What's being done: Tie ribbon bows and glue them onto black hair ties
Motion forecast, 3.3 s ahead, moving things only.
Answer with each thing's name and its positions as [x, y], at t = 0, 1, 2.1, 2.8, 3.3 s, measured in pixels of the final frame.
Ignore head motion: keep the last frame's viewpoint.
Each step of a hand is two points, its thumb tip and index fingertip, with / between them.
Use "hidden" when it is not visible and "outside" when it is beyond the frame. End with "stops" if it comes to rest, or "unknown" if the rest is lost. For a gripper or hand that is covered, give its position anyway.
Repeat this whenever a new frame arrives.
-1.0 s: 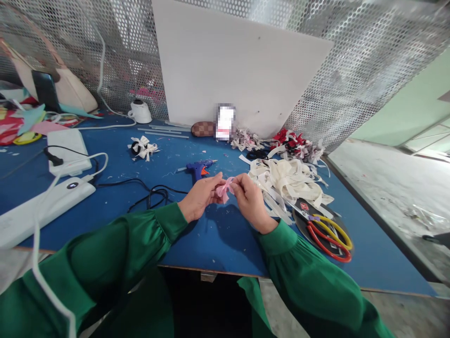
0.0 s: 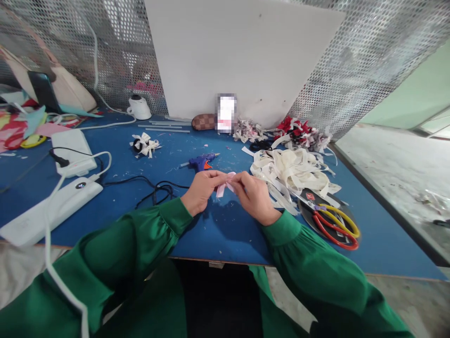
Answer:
pink ribbon bow: [227, 182] [232, 194] [234, 189] stops
left hand: [236, 176]/[229, 182] [241, 186]/[234, 196] [240, 183]/[232, 192] [239, 180]/[235, 193] [237, 178]/[233, 190]
right hand: [232, 182]/[233, 186] [236, 179]/[238, 186] [237, 174]/[237, 185] stops

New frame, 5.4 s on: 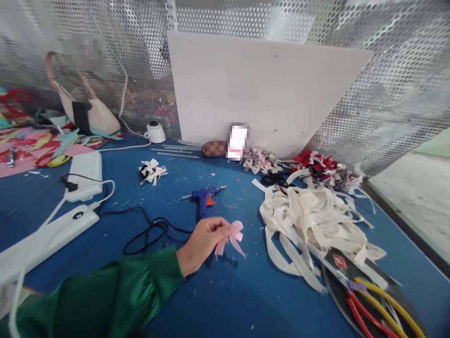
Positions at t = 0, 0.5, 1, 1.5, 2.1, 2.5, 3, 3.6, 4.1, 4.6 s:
pink ribbon bow: [231, 234] [232, 233] [231, 236] [227, 222] [229, 224] [225, 219] [225, 219] [229, 218] [230, 221] [237, 222]
left hand: [239, 223]/[232, 239] [238, 223]/[231, 239] [239, 230]/[233, 238] [232, 217]/[227, 224] [239, 225]/[229, 230] [227, 206]/[222, 224] [233, 217]/[224, 223] [235, 220]/[228, 224] [234, 219]/[228, 224] [237, 224]/[229, 230]

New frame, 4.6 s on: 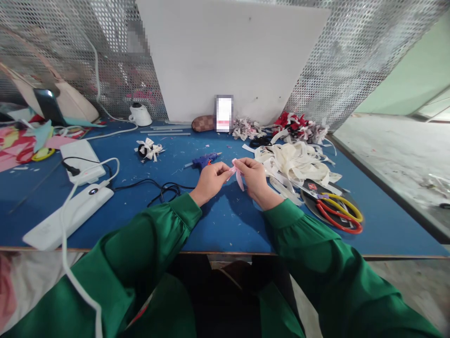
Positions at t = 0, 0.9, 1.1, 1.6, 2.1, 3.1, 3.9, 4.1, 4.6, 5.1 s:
left hand: [236, 171]/[230, 178] [231, 165]/[228, 171] [230, 164]/[227, 173] [229, 163]/[226, 174] [234, 168]/[228, 176] [229, 161]/[226, 166] [240, 170]/[230, 178] [240, 172]/[230, 180] [231, 158]/[230, 173] [225, 165]/[229, 168]

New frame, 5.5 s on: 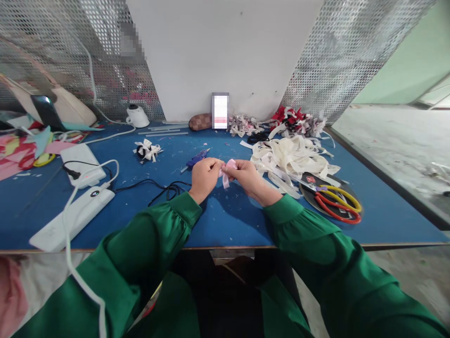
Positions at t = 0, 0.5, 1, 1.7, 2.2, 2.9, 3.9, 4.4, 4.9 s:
pink ribbon bow: [228, 169] [226, 166] [225, 168] [226, 162] [222, 161] [222, 162] [224, 163] [227, 167] [229, 174]
left hand: [220, 163]/[225, 167] [224, 157]/[225, 167] [226, 160]/[225, 164] [225, 154]/[224, 165] [226, 158]/[222, 166] [228, 159]/[222, 164] [230, 161]/[221, 170] [233, 165]/[226, 172] [239, 173]/[231, 178]
right hand: [221, 167]/[228, 175] [225, 163]/[230, 172] [228, 162]/[230, 167] [236, 152]/[233, 162] [228, 159]/[228, 165] [221, 166]/[223, 174] [218, 168]/[226, 180] [231, 156]/[232, 166] [230, 162]/[234, 169]

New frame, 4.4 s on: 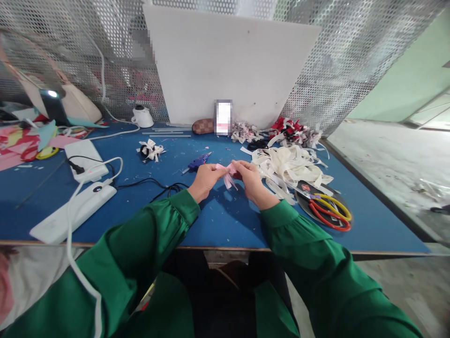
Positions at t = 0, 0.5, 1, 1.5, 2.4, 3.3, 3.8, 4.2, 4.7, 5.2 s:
pink ribbon bow: [229, 171] [230, 177] [228, 175] [230, 181] [229, 169] [225, 170] [229, 168] [230, 166] stops
left hand: [234, 168]/[227, 175] [240, 177]/[231, 182] [235, 170]/[229, 177] [235, 177]/[227, 185] [231, 166]/[225, 178] [228, 166]/[224, 170] [224, 154]/[227, 173] [229, 165]/[225, 169] [228, 160]/[225, 168] [224, 163]/[223, 167]
right hand: [233, 160]/[232, 170] [231, 166]/[234, 173] [229, 164]/[233, 171] [226, 169]/[226, 173] [243, 149]/[238, 163] [229, 168]/[231, 160] [232, 160]/[234, 167] [246, 149]/[239, 162] [236, 160]/[237, 164] [238, 155]/[235, 163]

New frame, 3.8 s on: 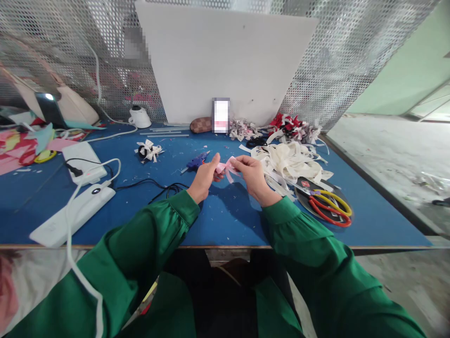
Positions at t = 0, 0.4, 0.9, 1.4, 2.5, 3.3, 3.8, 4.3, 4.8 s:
pink ribbon bow: [227, 167] [228, 165] [228, 164] [227, 163] [220, 166] [222, 172] [221, 168] [212, 172] [191, 200]
black hair tie: hidden hidden hidden hidden hidden hidden hidden [231, 155] [206, 190]
left hand: [222, 153]/[225, 171] [227, 164]/[223, 168] [225, 159]/[223, 166] [222, 161]/[221, 165] [226, 160]/[224, 169] [227, 166]/[227, 175] [226, 166]/[225, 169] [220, 166]/[217, 166] [204, 187]/[203, 188]
right hand: [230, 159]/[232, 166] [243, 147]/[237, 161] [233, 158]/[235, 163] [235, 153]/[233, 162] [226, 170]/[221, 171] [262, 138]/[262, 139] [262, 138]/[261, 140] [233, 163]/[234, 166] [207, 196]/[207, 194]

